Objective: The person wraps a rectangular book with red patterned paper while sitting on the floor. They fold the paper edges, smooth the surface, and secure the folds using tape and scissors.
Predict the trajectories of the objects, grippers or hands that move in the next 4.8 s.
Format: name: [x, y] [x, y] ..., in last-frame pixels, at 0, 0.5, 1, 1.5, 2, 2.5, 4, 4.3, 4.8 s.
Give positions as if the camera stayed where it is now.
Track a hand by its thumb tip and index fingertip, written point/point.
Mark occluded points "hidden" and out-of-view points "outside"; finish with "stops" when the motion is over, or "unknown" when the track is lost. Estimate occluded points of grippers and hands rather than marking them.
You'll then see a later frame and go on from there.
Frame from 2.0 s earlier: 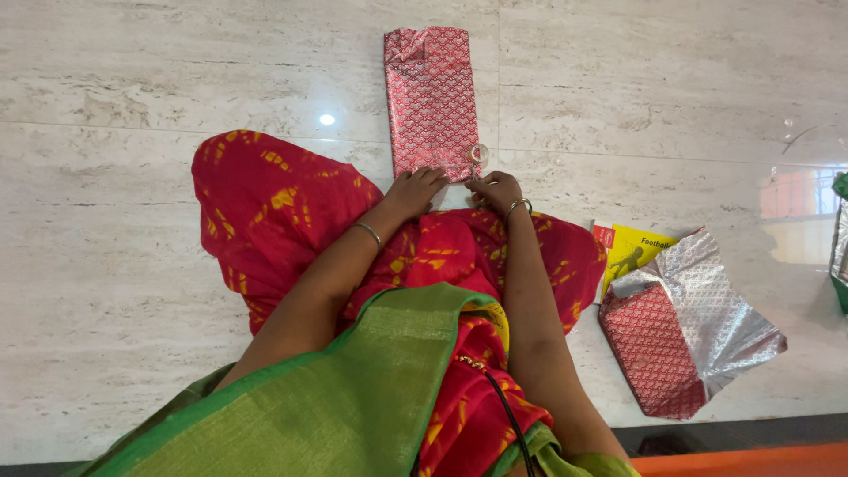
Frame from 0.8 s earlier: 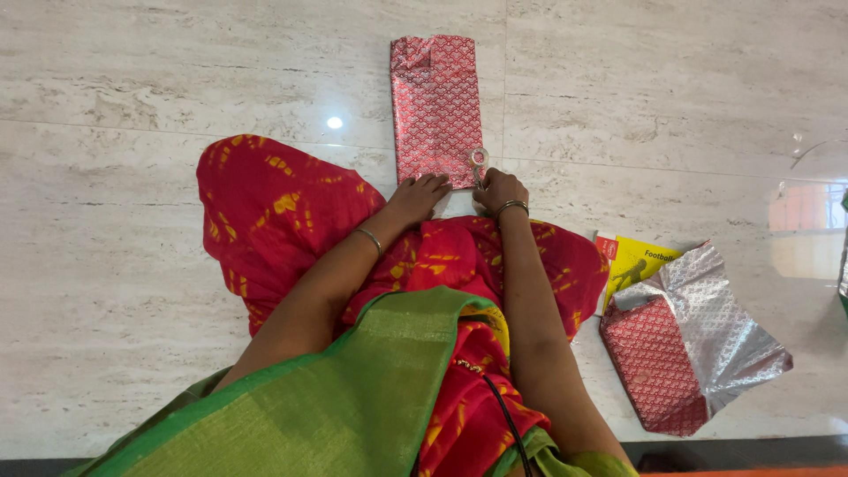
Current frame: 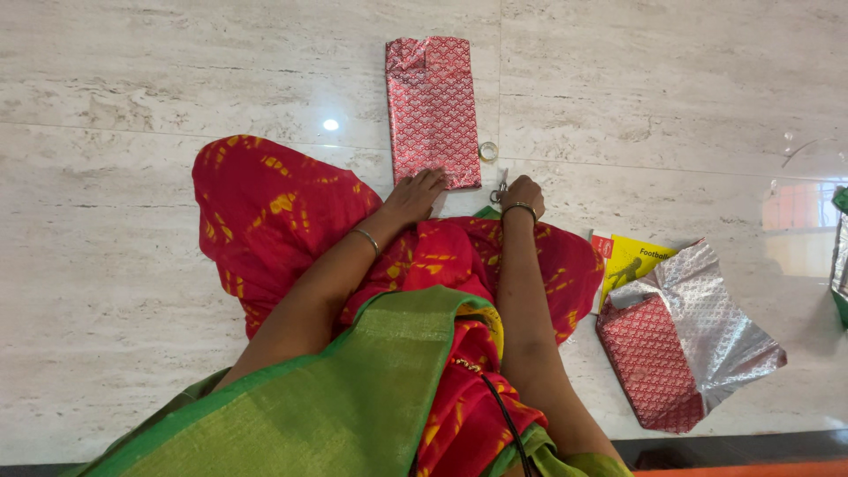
left hand: [427, 206]/[443, 180] [430, 212]/[446, 182] [449, 199]/[450, 166] [483, 374]/[500, 363] [472, 326]/[489, 317] [469, 305]/[489, 281] [435, 216]/[444, 191] [444, 228]/[451, 185] [435, 224]/[434, 174]
right hand: [499, 196]/[515, 192] [451, 200]/[457, 167] [465, 194]/[474, 154] [413, 220]/[413, 216] [413, 226]/[408, 221] [425, 232]/[428, 226] [441, 207]/[447, 169] [447, 211]/[462, 168] [461, 209]/[474, 163]

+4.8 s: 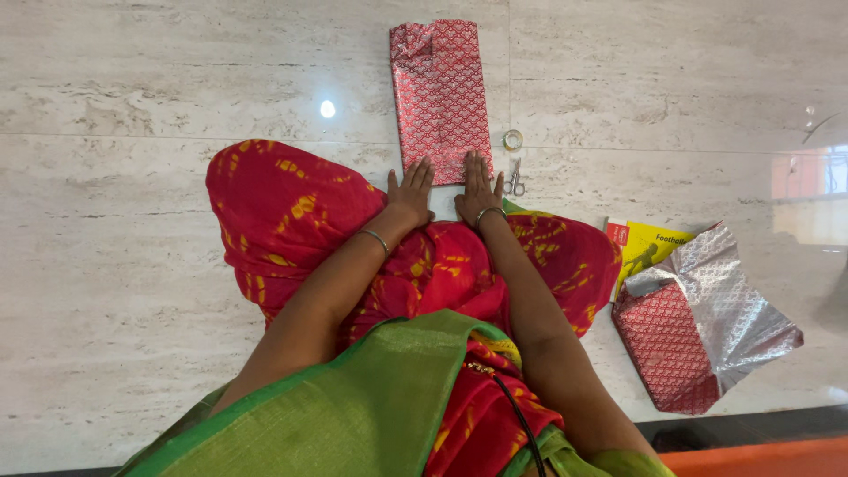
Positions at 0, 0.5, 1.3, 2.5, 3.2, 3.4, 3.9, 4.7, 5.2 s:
book wrapped in red patterned paper: [441, 102] [439, 104] [487, 91] [478, 155] [471, 167] [472, 161] [482, 114] [471, 116] [450, 161]
left hand: [434, 216]/[431, 164] [418, 154]/[395, 141] [429, 137]/[424, 118] [429, 134]/[430, 125] [507, 243]/[483, 175] [507, 252]/[482, 181] [464, 177]/[462, 138] [421, 118]/[421, 111] [389, 146]/[398, 136]
right hand: [459, 199]/[471, 152] [476, 167]/[500, 139] [507, 146]/[511, 134] [515, 153]/[528, 139] [504, 187]/[524, 172] [491, 199]/[519, 177] [453, 186]/[489, 149] [448, 225]/[457, 216] [466, 183]/[473, 180]

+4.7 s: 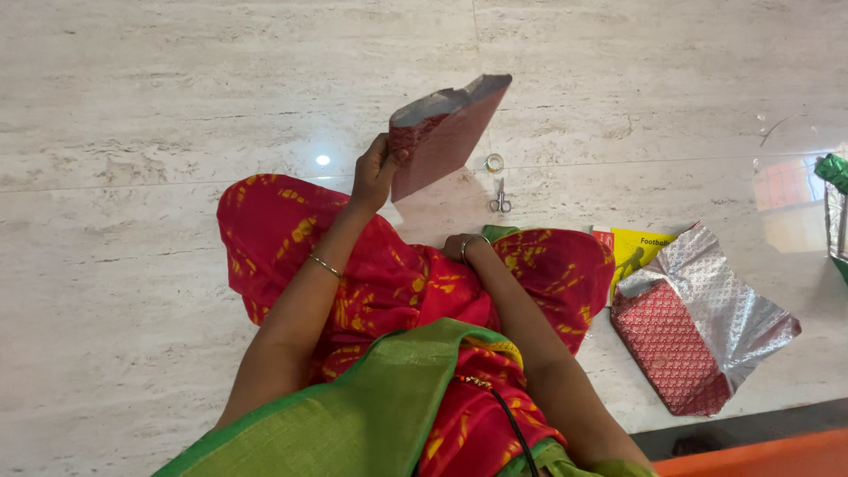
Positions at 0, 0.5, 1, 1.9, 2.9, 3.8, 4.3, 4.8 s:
book wrapped in red patterned paper: [443, 136] [431, 176] [430, 168] [432, 186] [435, 183] [431, 186] stops
left hand: [404, 149]/[405, 145] [378, 176]/[386, 167] [379, 170]/[368, 151] [374, 176]/[375, 167] [374, 189]/[371, 179] [381, 195]/[377, 183] [382, 197]/[376, 185] [387, 197]/[384, 182]
right hand: [440, 254]/[448, 246] [452, 210]/[458, 207] [484, 186]/[498, 163] [495, 187]/[494, 180] [494, 197]/[505, 189] [491, 194]/[492, 187] [489, 194]/[483, 185] [487, 192]/[482, 182]

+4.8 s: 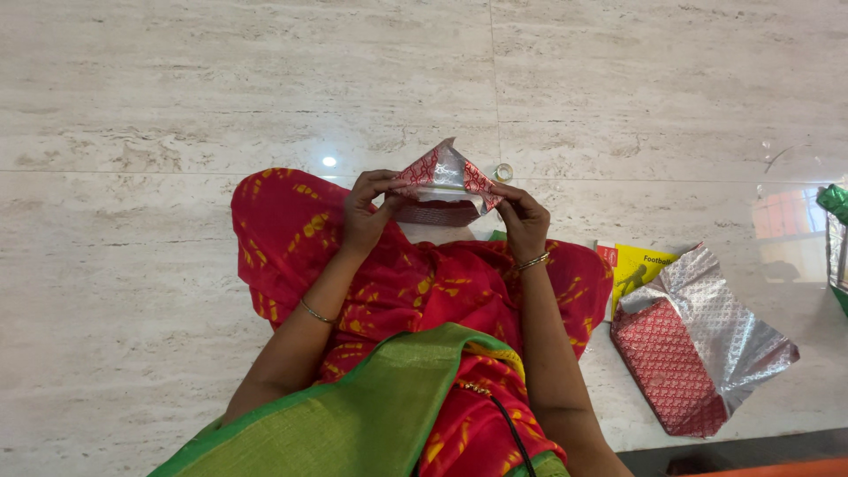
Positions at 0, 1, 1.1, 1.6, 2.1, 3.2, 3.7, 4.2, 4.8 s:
left hand: [402, 198]/[400, 183] [405, 204]/[401, 195] [404, 204]/[401, 195] [396, 200]/[393, 183] [400, 207]/[404, 193] [404, 207]/[403, 205] [396, 212]/[410, 201] [407, 192]/[408, 184] [418, 199]/[419, 193]
right hand: [499, 199]/[495, 188] [497, 204]/[495, 192] [496, 203]/[495, 192] [494, 204]/[507, 188] [496, 202]/[496, 191] [501, 210]/[489, 199] [502, 214]/[482, 196] [492, 197]/[481, 181] [476, 201]/[473, 193]

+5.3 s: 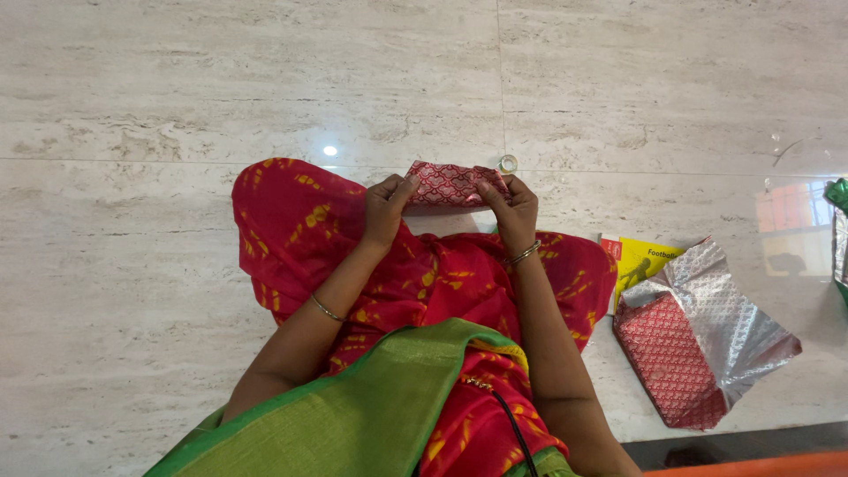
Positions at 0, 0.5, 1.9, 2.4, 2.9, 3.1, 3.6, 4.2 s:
book wrapped in red patterned paper: [453, 188] [449, 202] [447, 155] [442, 155] [441, 155] [441, 155] [444, 152] [451, 151]
left hand: [414, 179]/[414, 198] [412, 196]/[409, 176] [426, 195]/[416, 195] [413, 189]/[407, 187] [414, 187]/[411, 176] [454, 231]/[454, 200] [453, 246]/[448, 195] [452, 245]/[449, 192]
right hand: [485, 188]/[484, 186] [486, 197]/[493, 174] [474, 193]/[475, 189] [464, 198]/[476, 201] [461, 199]/[477, 208] [461, 198]/[478, 205] [463, 196]/[478, 205] [469, 196]/[481, 202]

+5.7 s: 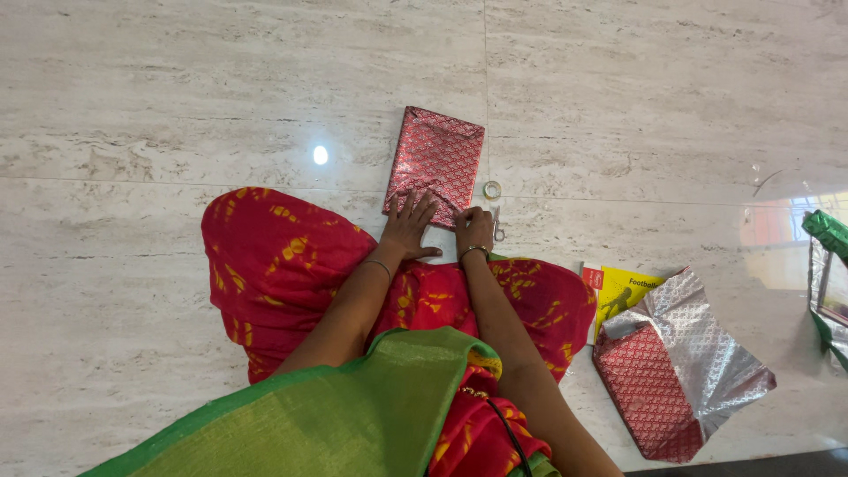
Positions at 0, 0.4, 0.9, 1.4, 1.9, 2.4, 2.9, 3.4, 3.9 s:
left hand: [440, 256]/[435, 201] [441, 254]/[435, 201] [433, 235]/[437, 200] [435, 245]/[433, 199] [416, 215]/[415, 178] [399, 202]/[406, 189] [401, 212]/[402, 205] [417, 229]/[421, 209] [413, 225]/[421, 214]
right hand: [455, 215]/[466, 219] [459, 216]/[467, 210] [418, 228]/[437, 197] [421, 225]/[441, 195] [426, 223]/[442, 195] [430, 226]/[444, 196] [428, 233]/[440, 201] stops

